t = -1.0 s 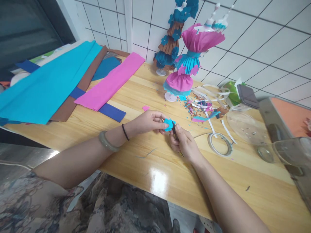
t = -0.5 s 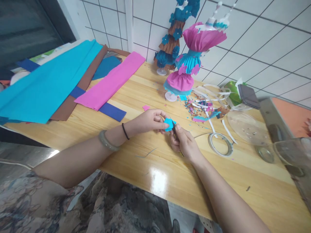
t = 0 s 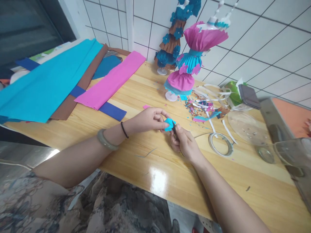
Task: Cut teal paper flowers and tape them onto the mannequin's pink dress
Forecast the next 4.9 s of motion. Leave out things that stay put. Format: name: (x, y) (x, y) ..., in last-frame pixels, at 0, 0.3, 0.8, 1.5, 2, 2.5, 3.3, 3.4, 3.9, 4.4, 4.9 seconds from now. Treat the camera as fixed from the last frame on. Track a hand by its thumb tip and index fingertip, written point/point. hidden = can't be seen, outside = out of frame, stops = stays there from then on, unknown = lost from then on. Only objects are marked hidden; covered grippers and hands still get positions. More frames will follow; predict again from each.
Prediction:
left hand: (170, 127)/(170, 121) (170, 124)/(166, 124) (170, 125)/(166, 125) (169, 126)/(166, 126) (168, 125)/(166, 121) (168, 123)/(168, 117) stops

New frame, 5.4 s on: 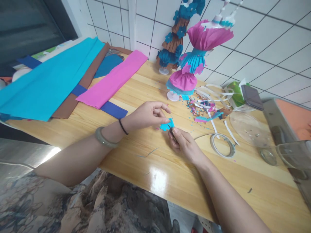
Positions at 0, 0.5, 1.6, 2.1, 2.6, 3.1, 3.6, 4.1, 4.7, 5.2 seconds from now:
left hand: (170, 122)/(170, 115) (171, 122)/(170, 116) (172, 126)/(169, 128) (171, 126)/(170, 128) (173, 123)/(169, 126) (172, 123)/(169, 126) (171, 124)/(169, 126) (171, 125)/(170, 127) (171, 125)/(172, 125) (171, 126)/(175, 120)

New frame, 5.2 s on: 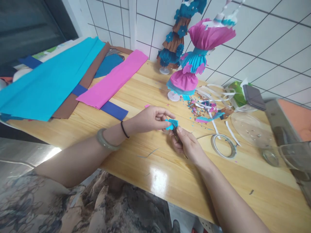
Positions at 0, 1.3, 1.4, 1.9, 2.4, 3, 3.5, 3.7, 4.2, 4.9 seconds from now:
small teal paper flower cutout: (172, 124) (175, 127) (176, 127) (173, 127) (172, 125) (172, 118) (175, 122) (175, 124) stops
small black thread snips: (176, 134) (188, 130) (188, 130) (184, 130) (186, 129) (177, 135) stops
left hand: (171, 127)/(176, 120) (179, 121)/(175, 126) (180, 127)/(172, 130) (173, 129)/(169, 131) (173, 127)/(171, 129) (172, 120)/(171, 121) (177, 126)/(171, 128) (175, 128)/(172, 130) (176, 128)/(173, 130) (175, 128)/(170, 132)
right hand: (177, 127)/(170, 137) (176, 131)/(178, 136) (176, 130)/(177, 136) (173, 132)/(172, 136) (174, 129)/(176, 128) (179, 128)/(170, 136) stops

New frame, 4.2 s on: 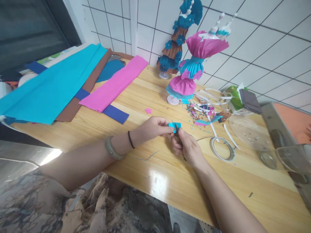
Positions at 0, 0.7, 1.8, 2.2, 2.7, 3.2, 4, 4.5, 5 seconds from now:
right hand: (179, 129)/(172, 140) (178, 129)/(171, 139) (178, 130)/(174, 141) (178, 131)/(173, 141) (178, 130)/(173, 141) (177, 130)/(173, 141) (178, 129)/(174, 142) (179, 129)/(179, 145) (179, 129)/(178, 145)

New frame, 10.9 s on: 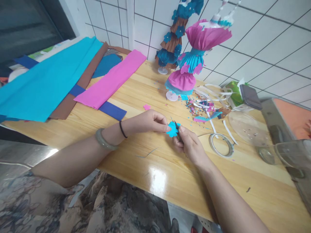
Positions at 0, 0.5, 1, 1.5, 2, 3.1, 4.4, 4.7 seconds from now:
right hand: (179, 126)/(180, 143) (179, 126)/(179, 143) (177, 128)/(177, 144) (177, 128)/(178, 145) (179, 125)/(178, 141) (177, 128)/(174, 142) stops

